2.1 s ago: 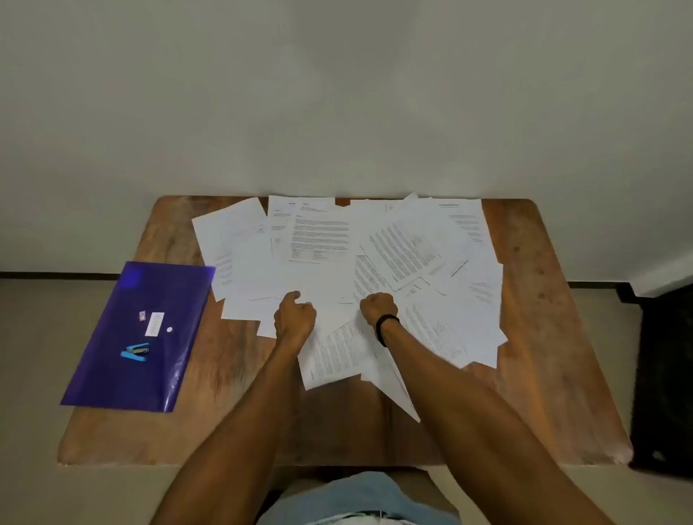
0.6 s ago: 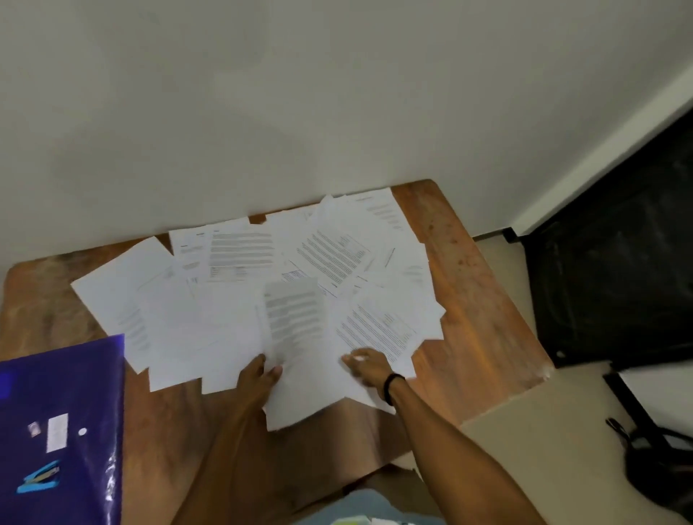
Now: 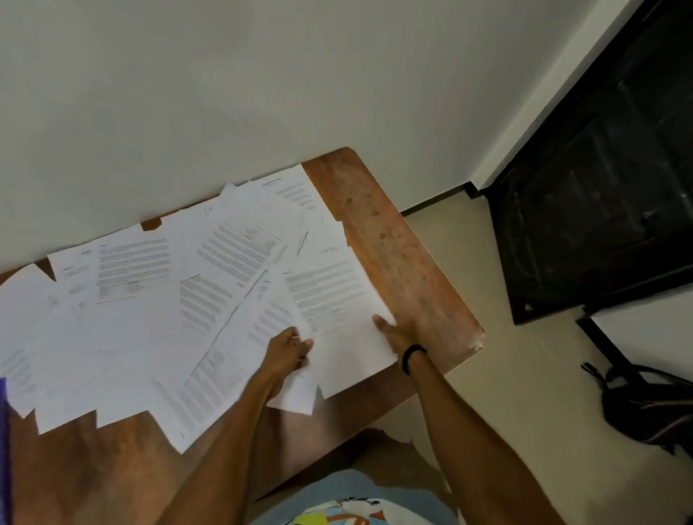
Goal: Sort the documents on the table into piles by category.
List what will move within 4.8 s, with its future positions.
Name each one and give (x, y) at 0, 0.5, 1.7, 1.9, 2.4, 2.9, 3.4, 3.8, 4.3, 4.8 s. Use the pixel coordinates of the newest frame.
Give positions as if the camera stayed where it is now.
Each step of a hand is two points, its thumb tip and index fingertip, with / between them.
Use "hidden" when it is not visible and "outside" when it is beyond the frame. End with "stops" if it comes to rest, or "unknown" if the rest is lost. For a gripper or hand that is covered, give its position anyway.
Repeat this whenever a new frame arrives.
printed white sheet: (338, 319) (412, 307) (429, 307) stops
printed white sheet: (243, 247) (243, 247) (243, 247) (243, 247) (243, 247) (243, 244) (242, 247) (231, 277) (270, 289) (399, 310)
left hand: (311, 343)/(307, 342) (399, 323)/(395, 319) (315, 336)/(302, 323) (278, 341)/(261, 330) (201, 339)/(180, 327) (201, 358)/(182, 334) (186, 291)/(142, 253) (215, 271)/(218, 272) (249, 275)/(254, 262) (346, 312)/(349, 304)
right hand: (372, 313)/(381, 318) (420, 316)/(437, 293) (351, 314)/(353, 302) (323, 321)/(329, 307) (244, 322)/(254, 312) (243, 293)/(244, 291) (270, 274)/(262, 265) (271, 241)/(268, 227) (310, 291)/(321, 285) (419, 296)/(428, 297)

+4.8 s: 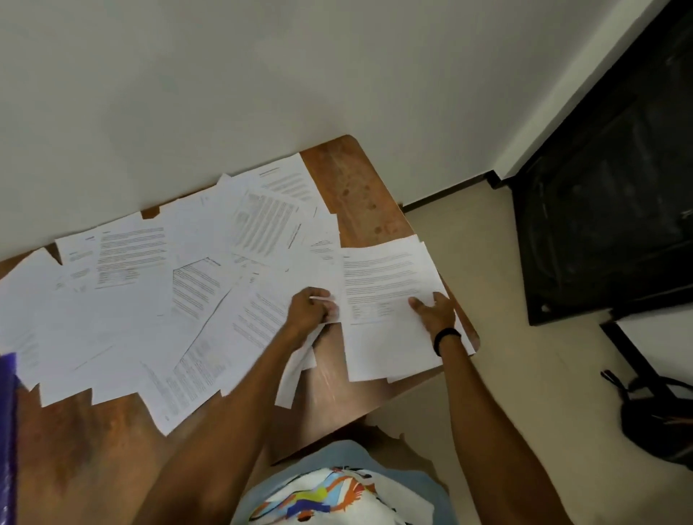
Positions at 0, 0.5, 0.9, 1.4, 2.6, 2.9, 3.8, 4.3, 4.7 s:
printed white sheet: (390, 308) (407, 312) (414, 309) (425, 309) (425, 309) (425, 309) (425, 309) hidden hidden
printed white sheet: (263, 319) (263, 319) (263, 319) (280, 325) (238, 320) (227, 325) (393, 297) (415, 309) (415, 305)
printed white sheet: hidden hidden hidden hidden (267, 315) (267, 315) (267, 315) (267, 315) (279, 327)
left hand: (325, 310)/(328, 302) (382, 349)/(378, 313) (371, 328)/(361, 303) (259, 361)/(244, 336) (203, 354)/(202, 346) (192, 357)/(192, 349) (338, 324)/(338, 306) (374, 339)/(375, 327) (277, 357)/(262, 333)
right hand: (404, 297)/(418, 298) (433, 305)/(448, 297) (401, 293)/(401, 287) (305, 315)/(336, 298) (228, 383)/(224, 386) (222, 386)/(226, 395) (415, 303)/(426, 303) (421, 309)/(435, 292) (309, 327)/(320, 317)

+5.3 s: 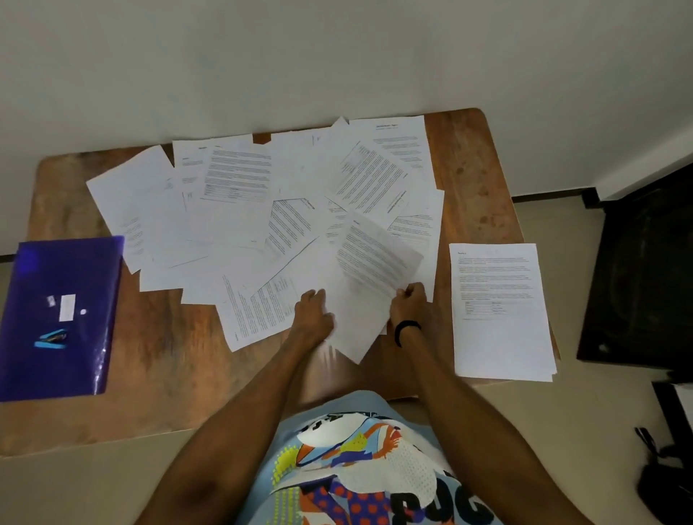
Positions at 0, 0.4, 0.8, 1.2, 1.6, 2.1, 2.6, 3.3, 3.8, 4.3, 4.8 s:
printed white sheet: (366, 284) (413, 268) (263, 297) (177, 346) (160, 361) (159, 360) (165, 350) (153, 373) (153, 373) hidden hidden
printed white sheet: (235, 188) (235, 188) (235, 188) (235, 188) (235, 188) (235, 188) (236, 187) (201, 244) (179, 364) (174, 376) (171, 371)
left hand: (330, 315)/(320, 291) (309, 303)/(309, 303) (222, 279)/(240, 292) (123, 343)/(119, 340) (202, 361)/(166, 342) (195, 349)/(170, 333) (206, 306)/(188, 295) (154, 314)/(171, 315) (146, 400)/(139, 390) (184, 371)/(150, 356) (188, 345)/(155, 336)
right hand: (403, 290)/(403, 289) (450, 297)/(456, 283) (330, 270)/(326, 266) (226, 311)/(225, 309) (233, 319)/(231, 286) (226, 303)/(230, 272) (237, 244)/(248, 206) (194, 292)/(205, 290) (203, 394)/(200, 366) (202, 379)/(197, 355) (205, 273)/(203, 243)

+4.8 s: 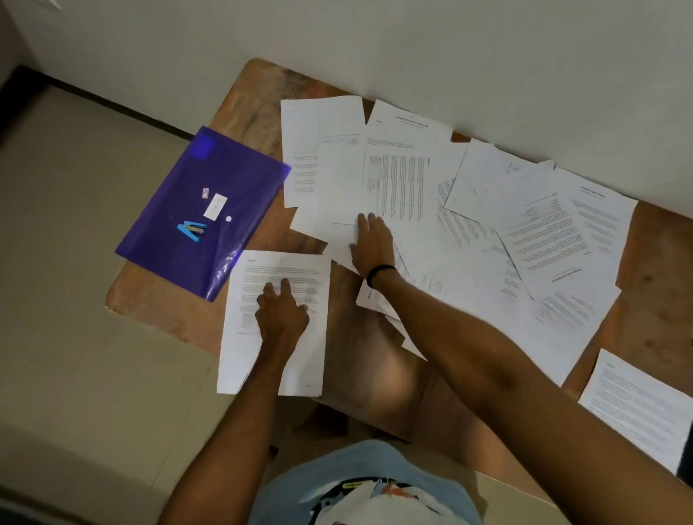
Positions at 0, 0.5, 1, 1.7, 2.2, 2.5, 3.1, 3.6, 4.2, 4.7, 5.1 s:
printed white sheet: (377, 184) (378, 188) (371, 268) (448, 282) (626, 318) (652, 300) (656, 282) stops
printed white sheet with title: (541, 229) (541, 229) (541, 229) (541, 229) (541, 229) (534, 219) (495, 216) (489, 220) (554, 277) (523, 262) (511, 297)
left hand: (308, 304)/(282, 278) (312, 279)/(295, 261) (327, 265)/(316, 264) (405, 311)/(400, 296) (575, 307)/(577, 273) (575, 303)/(568, 265) (527, 283)/(517, 242) (495, 290)/(473, 245) (591, 247)/(572, 209) (520, 233)/(512, 219) (486, 291)/(480, 278)
right hand: (353, 244)/(365, 215) (370, 226)/(365, 225) (408, 306)/(397, 300) (481, 308)/(488, 304) (673, 354)/(686, 347) outside (649, 286)/(655, 275) (522, 268)/(521, 269) (626, 263)/(603, 256) (568, 293)/(559, 290) (551, 337)/(550, 335)

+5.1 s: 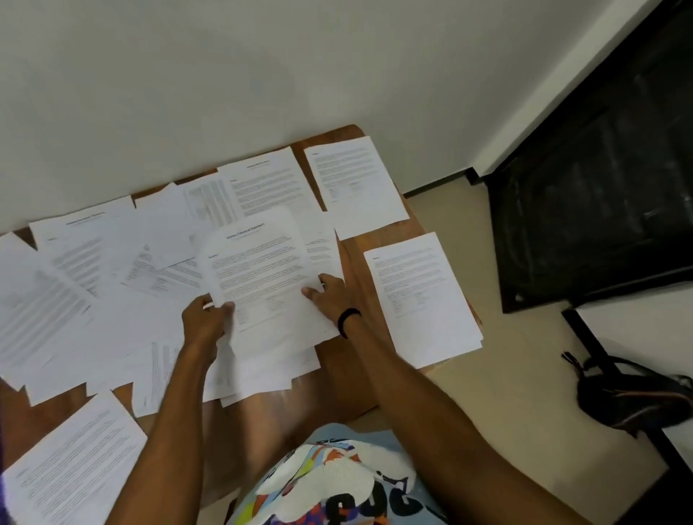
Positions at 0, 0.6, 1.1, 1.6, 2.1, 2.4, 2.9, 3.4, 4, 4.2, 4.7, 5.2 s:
printed white sheet with title: (265, 284) (341, 310) (347, 314) (362, 340) (343, 347) (340, 348) stops
printed white sheet with title: (271, 189) (271, 189) (271, 189) (271, 189) (271, 189) (271, 189) (267, 205) (249, 211) (248, 213) (248, 242) (209, 353) (104, 496)
left hand: (233, 302)/(224, 296) (309, 324)/(299, 320) (305, 350)/(286, 328) (292, 333)/(287, 300) (272, 342)/(266, 313) (268, 351)/(263, 323) (254, 338)/(240, 315) (258, 335)/(242, 316) (247, 326)/(233, 315) (215, 306)/(213, 309) (184, 376)/(172, 359) (82, 516)/outside
right hand: (303, 289)/(310, 285) (377, 314)/(377, 302) (380, 322)/(375, 312) (394, 350)/(390, 341) (374, 357)/(390, 343) (348, 340)/(355, 321) (285, 238)/(332, 231) (295, 239)/(305, 236) (285, 238)/(291, 233) (286, 253)/(298, 235) (257, 330)/(264, 333) (148, 461)/(153, 458)

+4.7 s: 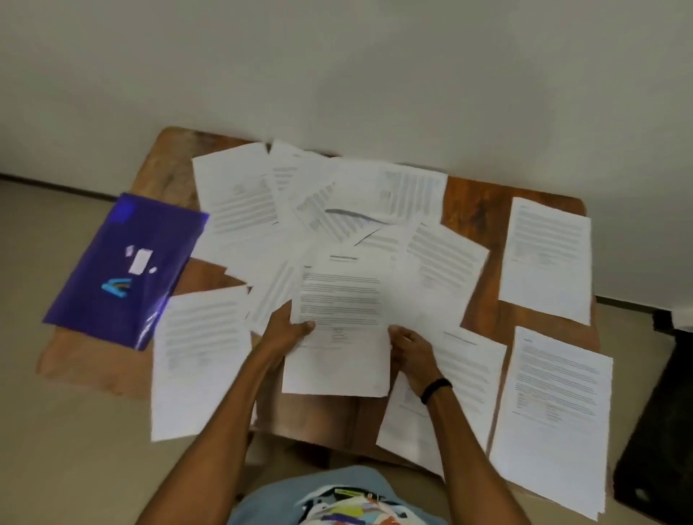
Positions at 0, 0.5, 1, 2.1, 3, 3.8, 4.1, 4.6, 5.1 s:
printed white sheet: hidden (149, 360) (149, 360) (163, 405) hidden (146, 384) (146, 384) (146, 384) (190, 376)
printed white sheet: (202, 360) hidden hidden (254, 354) (272, 361) (277, 356) (273, 364) (266, 373) (294, 368)
printed white sheet with title: (340, 319) (221, 361) (212, 362) (207, 355) (211, 365) (216, 370) (216, 384) hidden hidden
left hand: (315, 323)/(314, 304) (193, 368)/(157, 364) (199, 382)/(163, 366) (187, 409)/(177, 413) (191, 411)/(181, 417) (183, 405)/(178, 405) (191, 391)/(186, 386) (217, 405)/(216, 385) (198, 419)/(184, 428)
right hand: (387, 328)/(386, 333) (249, 364)/(252, 365) (274, 348)/(279, 323) (186, 359)/(198, 335) (267, 391)/(288, 355) (299, 371)/(306, 358) (293, 378)/(295, 359) (267, 378)/(287, 355) (300, 370)/(304, 359)

